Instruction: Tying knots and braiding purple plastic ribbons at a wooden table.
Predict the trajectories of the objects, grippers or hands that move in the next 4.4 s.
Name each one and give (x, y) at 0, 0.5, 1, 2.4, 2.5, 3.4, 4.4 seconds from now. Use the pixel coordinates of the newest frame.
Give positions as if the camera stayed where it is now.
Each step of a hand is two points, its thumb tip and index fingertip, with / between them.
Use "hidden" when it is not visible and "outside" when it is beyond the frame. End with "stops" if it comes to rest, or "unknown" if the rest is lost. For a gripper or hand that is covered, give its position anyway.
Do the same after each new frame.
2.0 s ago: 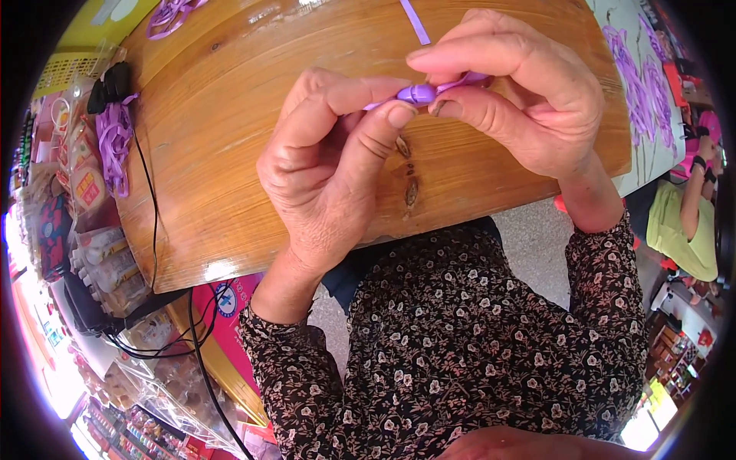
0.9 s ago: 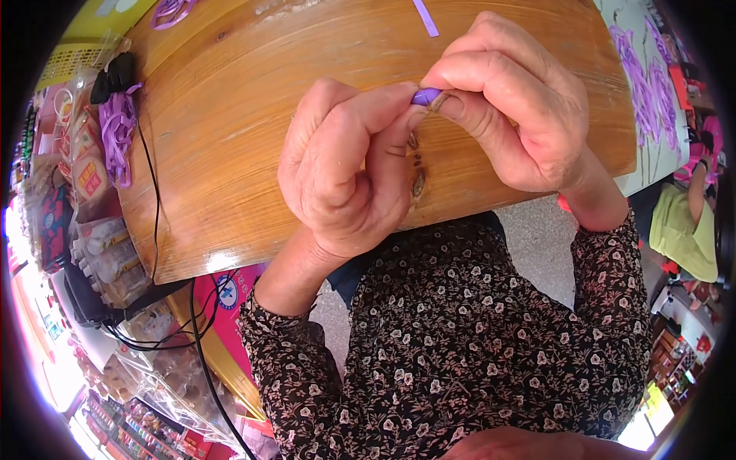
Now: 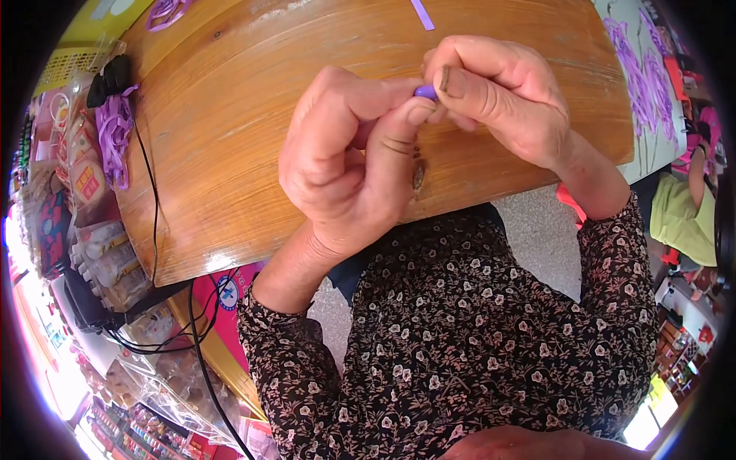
purple knotted ribbon: (425, 92) (403, 64) (413, 69) hidden hidden hidden hidden
left hand: (418, 98)/(413, 94) (385, 77)/(391, 75) (402, 85)/(403, 70) (356, 63)/(361, 53) (350, 66)/(355, 57) (440, 70)/(441, 65) (405, 13)/outside
right hand: (442, 77)/(434, 106) (433, 90)/(411, 35) (439, 79)/(426, 46) unknown

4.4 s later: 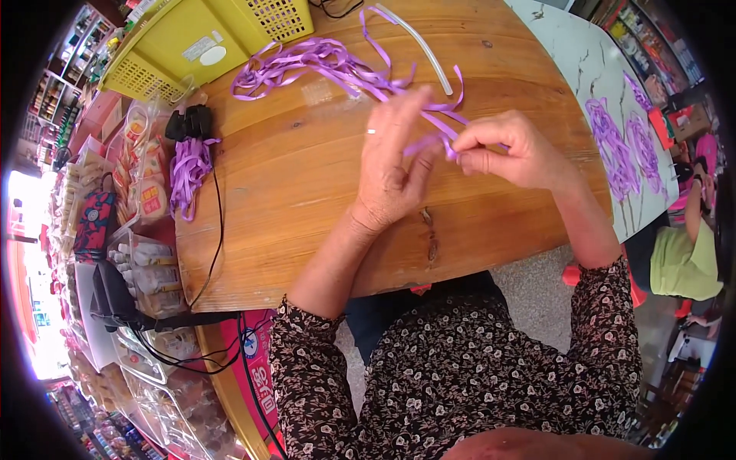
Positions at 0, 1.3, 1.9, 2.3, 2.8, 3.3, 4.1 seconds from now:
purple ribbon strand: (443, 138) (412, 91) (431, 124) (428, 123) (431, 131) (431, 134) (431, 140)
left hand: (429, 139)/(428, 98) (377, 110)/(369, 110) (428, 133)/(430, 115) (417, 128)/(422, 127) (414, 128)/(419, 134) (420, 132)/(422, 135) (422, 133)/(425, 139)
right hand: (466, 152)/(458, 152) (537, 59)/(521, 48) (445, 126)/(435, 117) (464, 115)/(452, 107) (460, 128)/(452, 104) (454, 143)/(447, 116) (458, 146)/(449, 137)

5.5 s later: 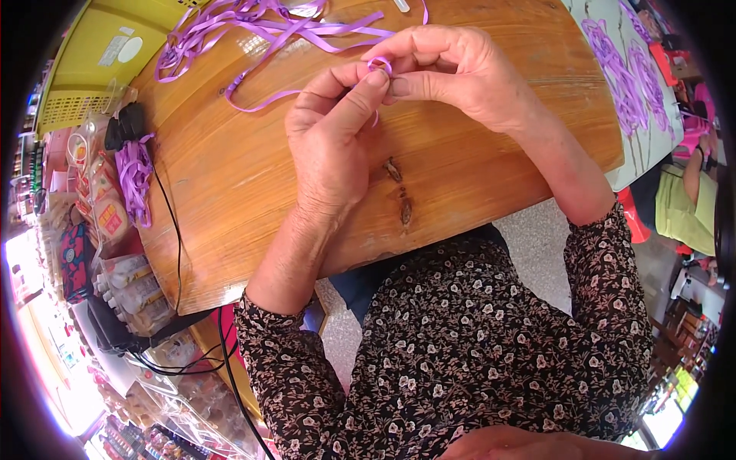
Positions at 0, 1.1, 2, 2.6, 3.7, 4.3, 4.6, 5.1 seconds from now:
purple ribbon strand: (378, 67) (372, 87) (380, 73) (385, 73) (395, 73) (395, 70) (389, 81) (378, 76)
left hand: (373, 73)/(377, 72) (381, 89)/(383, 86) (384, 77)/(381, 74) (375, 80)/(382, 71) (389, 83)/(388, 71) (384, 80)/(390, 76) (390, 84)/(396, 81) (372, 82)/(370, 82)
right hand: (392, 82)/(369, 64) (416, 96)/(390, 78) (403, 73)/(399, 66) (404, 69)/(392, 58) (417, 58)/(412, 54) (424, 48)/(410, 32) (417, 92)/(396, 64) (433, 60)/(424, 54)

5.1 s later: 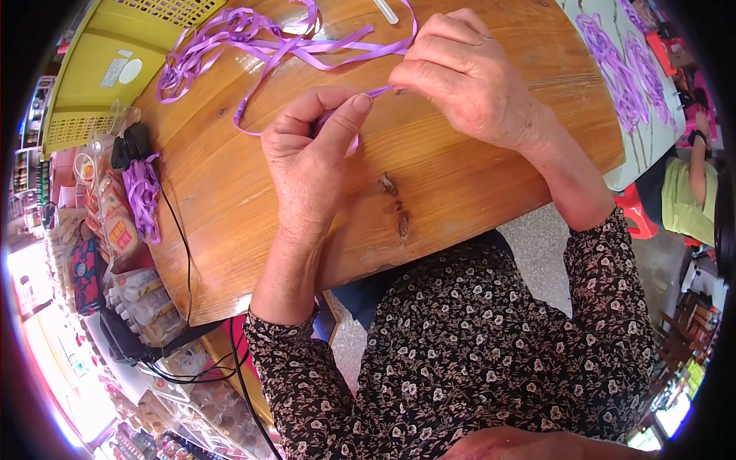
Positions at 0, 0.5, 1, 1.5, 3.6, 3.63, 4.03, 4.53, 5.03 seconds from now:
purple ribbon strand: (373, 93) (367, 73) (373, 77) (333, 73) (371, 82) (372, 82) (379, 101) (394, 117) (377, 95)
left hand: (367, 99)/(365, 99) (351, 90)/(354, 88) (353, 93)/(353, 88) (299, 86)/(302, 89) (372, 91)/(373, 89) (371, 91)/(372, 90) (379, 99)/(382, 106) (397, 115)/(395, 116) (381, 98)/(379, 97)
right hand: (427, 74)/(417, 69) (421, 66)/(414, 29) (415, 84)/(405, 49) (461, 27)/(457, 24) (395, 92)/(380, 65) (393, 94)/(379, 67) (407, 74)/(391, 71) (421, 119)/(414, 109) (399, 102)/(394, 83)

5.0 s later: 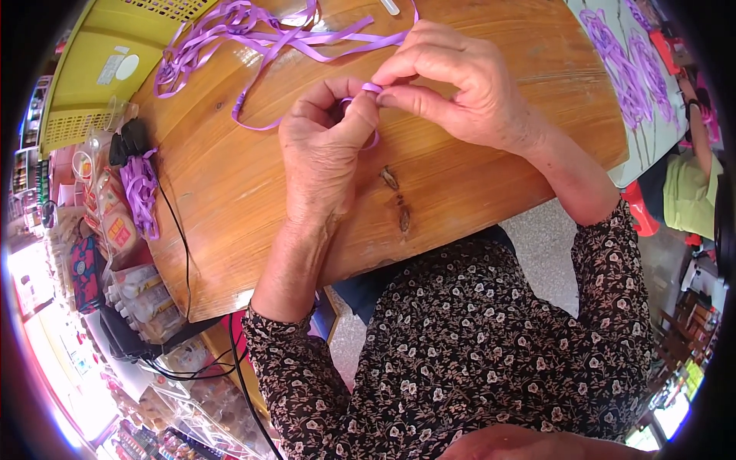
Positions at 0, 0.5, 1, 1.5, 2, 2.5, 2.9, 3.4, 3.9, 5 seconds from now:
purple ribbon strand: (371, 89) (379, 85) (376, 85) (388, 95) (390, 87) (380, 102) (375, 94) (340, 81) (373, 93) (349, 93)
left hand: (375, 92)/(373, 91) (371, 96)/(371, 89) (364, 90)/(372, 84) (382, 106)/(378, 92) (384, 100)/(379, 88) (386, 101)/(384, 94) (368, 99)/(364, 96) (324, 90)/(318, 85) (362, 96)/(357, 87) (334, 110)/(336, 90)
right hand: (394, 95)/(388, 76) (403, 74)/(386, 80) (400, 87)/(391, 76) (405, 102)/(406, 88) (412, 71)/(397, 58) (423, 86)/(403, 79) (419, 74)/(410, 64) (428, 61)/(419, 47) (405, 79)/(398, 70) (385, 169)/(358, 148)

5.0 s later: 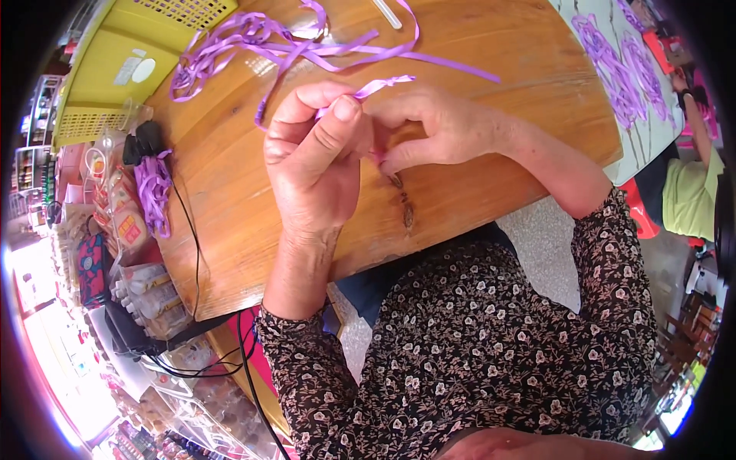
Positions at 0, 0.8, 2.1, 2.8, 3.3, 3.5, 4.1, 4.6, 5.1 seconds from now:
purple ribbon strand: (359, 97) (392, 127) (311, 127) (291, 150) (290, 150) (291, 147) (287, 140) (297, 134) (295, 139)
left hand: (348, 109)/(349, 92) (240, 109)/(191, 87) (403, 77)/(408, 73) (372, 78)/(372, 78) (370, 74)/(370, 77) (374, 77)/(374, 80) (377, 77)/(375, 66) (391, 86)/(390, 77) (382, 84)/(388, 85)
right hand: (391, 168)/(366, 149) (440, 55)/(421, 53) (426, 68)/(424, 53) (430, 76)/(410, 52) (421, 81)/(405, 57) (426, 79)/(414, 63) (435, 68)/(403, 56) (405, 86)/(385, 68) (402, 92)/(383, 73)

